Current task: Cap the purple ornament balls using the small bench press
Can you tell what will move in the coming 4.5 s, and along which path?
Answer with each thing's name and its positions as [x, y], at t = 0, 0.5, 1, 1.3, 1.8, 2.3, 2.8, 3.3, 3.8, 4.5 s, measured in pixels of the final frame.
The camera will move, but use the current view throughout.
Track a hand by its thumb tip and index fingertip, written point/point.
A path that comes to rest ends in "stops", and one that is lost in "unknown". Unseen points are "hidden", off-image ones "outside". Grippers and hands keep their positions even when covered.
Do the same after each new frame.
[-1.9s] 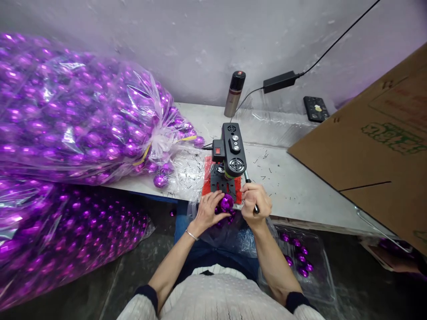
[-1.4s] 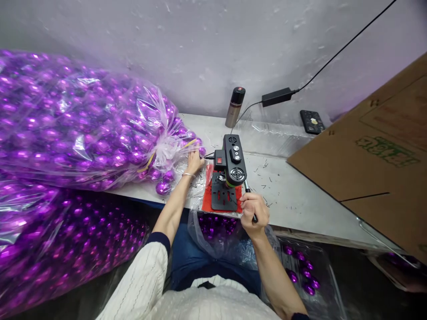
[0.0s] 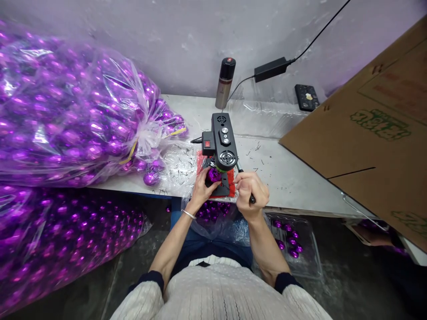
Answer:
tied plastic bag of purple balls: [77, 116] [77, 116] [77, 116] [77, 116] [77, 116] [77, 116] [77, 116] [32, 116] [37, 112] [50, 110]
black bench press lever: [249, 191] [247, 194] [240, 196] [240, 196] [239, 195] [249, 190] [245, 193] stops
left hand: [220, 182]/[212, 167] [222, 184]/[214, 168] [223, 185]/[215, 170] [223, 185]/[215, 170] [223, 184]/[215, 169] [221, 187]/[212, 170] [226, 221]/[219, 202] [163, 156]/[135, 148] [125, 109]/[131, 114] [100, 64]/[107, 68]
right hand: [242, 182]/[234, 190] [240, 186]/[233, 193] [236, 194]/[229, 196] [234, 197]/[228, 197] [235, 197]/[228, 197] [243, 181]/[234, 189] [240, 183]/[232, 192] stops

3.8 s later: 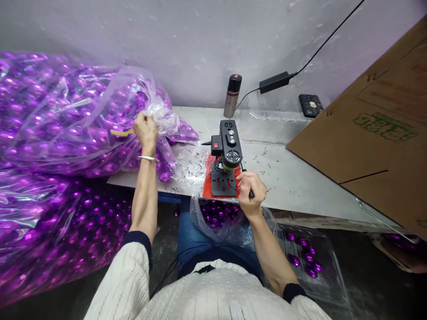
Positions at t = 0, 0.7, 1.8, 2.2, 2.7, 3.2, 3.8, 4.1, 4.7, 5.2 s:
purple ornament ball: hidden hidden [199, 175] [198, 176] [212, 178] [225, 176] [224, 175] [224, 175] [224, 176] [222, 200]
tied plastic bag of purple balls: [87, 118] [96, 117] [115, 123] stops
left hand: [148, 117]/[152, 121] [134, 83]/[139, 86] [202, 183]/[203, 172] [197, 176]/[199, 171] [215, 181]/[211, 176] [228, 185]/[221, 173] [230, 185]/[223, 173] [231, 185]/[223, 173] [230, 185]/[223, 173] [217, 180]/[211, 169]
right hand: [245, 180]/[238, 188] [244, 182]/[238, 190] [244, 181]/[238, 190] [244, 181]/[237, 189] [243, 182]/[237, 189] [243, 182]/[237, 188] [242, 187]/[236, 191] [242, 192]/[236, 194] [244, 188]/[238, 192] [243, 185]/[238, 191]

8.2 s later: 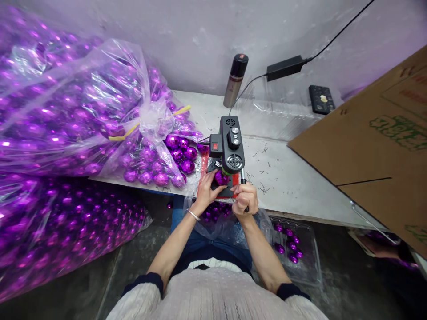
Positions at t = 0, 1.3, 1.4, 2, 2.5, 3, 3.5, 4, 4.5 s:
purple ornament ball: [187, 166] [187, 164] [193, 165] [205, 172] [220, 176] [222, 177] [221, 177] [222, 178] [222, 203]
black bench press lever: [245, 197] [251, 197] [251, 198] [255, 195] [254, 196] [252, 197] [245, 198] [242, 199] [253, 196]
left hand: [226, 185]/[218, 170] [195, 165]/[188, 157] [197, 168]/[192, 156] [210, 173]/[206, 166] [226, 183]/[218, 168] [227, 185]/[219, 169] [227, 185]/[219, 170] [227, 184]/[219, 170] [224, 213]/[219, 189]
right hand: [241, 199]/[235, 199] [246, 189]/[239, 199] [247, 189]/[239, 199] [250, 184]/[242, 195] [248, 186]/[240, 195] [245, 190]/[238, 197] [241, 199]/[234, 199] [241, 198]/[233, 200] [248, 187]/[240, 196]

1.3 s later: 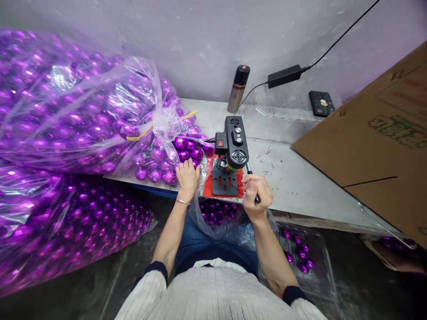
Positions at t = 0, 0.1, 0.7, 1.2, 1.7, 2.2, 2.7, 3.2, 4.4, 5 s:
purple ornament ball: [193, 164] [199, 166] [211, 171] [225, 176] [227, 177] [226, 177] [227, 178] [227, 201] hidden hidden
purple ornament ball: [197, 154] [197, 154] [197, 154] [197, 154] [197, 154] [197, 154] [197, 154] [197, 154] [211, 173] [227, 177]
black bench press lever: [255, 191] [255, 192] [259, 188] [258, 189] [256, 192] [249, 194] [247, 195] [257, 190] stops
left hand: [201, 165]/[195, 158] [203, 168]/[198, 157] [216, 173]/[211, 166] [230, 183]/[223, 168] [231, 185]/[223, 170] [232, 185]/[223, 171] [232, 184]/[224, 170] [229, 213]/[224, 188] [215, 176]/[210, 168] [231, 183]/[224, 168]
right hand: [250, 183]/[244, 193] [250, 183]/[243, 193] [254, 178]/[246, 188] [252, 181]/[244, 189] [249, 185]/[243, 192] [245, 194]/[239, 195] [245, 193]/[238, 196] [252, 182]/[244, 190] [254, 176]/[247, 186] [252, 180]/[244, 187]

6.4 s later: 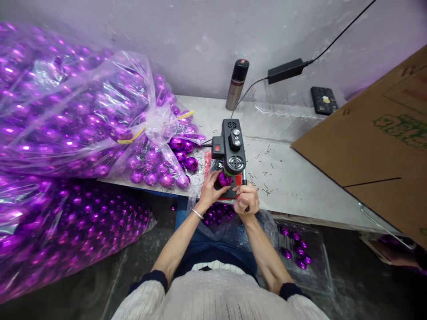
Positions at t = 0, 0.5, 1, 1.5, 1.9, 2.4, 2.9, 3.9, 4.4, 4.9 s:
purple ornament ball: [225, 179] [224, 191] hidden hidden hidden hidden hidden hidden hidden hidden
purple ornament ball: [191, 164] [191, 164] [191, 163] [200, 161] [216, 175] [224, 178] [225, 180] [225, 180] [225, 179] [228, 214]
black bench press lever: [246, 197] [258, 195] [254, 198] [255, 197] [259, 195] [259, 196] [255, 197] [248, 198] [249, 199] [256, 196]
left hand: [229, 186]/[223, 171] [227, 200]/[223, 184] [197, 160]/[192, 157] [201, 160]/[198, 151] [218, 176]/[213, 168] [228, 184]/[220, 169] [228, 188]/[223, 171] [228, 188]/[223, 172] [228, 187]/[223, 171] [229, 222]/[226, 200]
right hand: [243, 199]/[237, 201] [253, 185]/[244, 194] [249, 189]/[242, 199] [249, 189]/[242, 199] [252, 185]/[244, 194] [250, 186]/[243, 196] [248, 190]/[242, 197] [245, 199]/[238, 200] [246, 195]/[239, 200] [250, 187]/[243, 197]

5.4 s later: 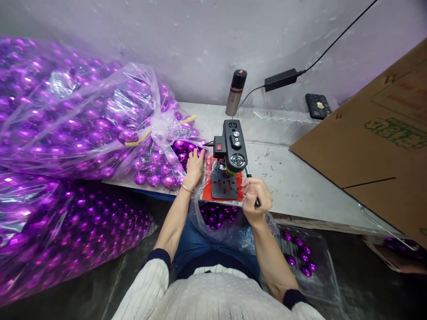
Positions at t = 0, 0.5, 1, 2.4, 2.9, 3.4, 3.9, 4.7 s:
purple ornament ball: [198, 156] [209, 172] [221, 178] [226, 180] [225, 181] hidden hidden hidden
purple ornament ball: hidden [191, 149] [191, 149] [191, 149] [191, 149] [191, 149] [192, 153] [221, 177]
left hand: [203, 159]/[203, 150] [212, 172]/[208, 166] [224, 184]/[217, 172] [229, 188]/[222, 174] [228, 191]/[221, 176] [202, 181]/[204, 167] [198, 157]/[191, 152] [225, 183]/[219, 171]
right hand: [249, 186]/[242, 196] [254, 181]/[245, 191] [252, 182]/[245, 192] [245, 198]/[238, 200] [254, 182]/[245, 190] [250, 186]/[243, 197] [248, 187]/[243, 196] [253, 181]/[246, 191]

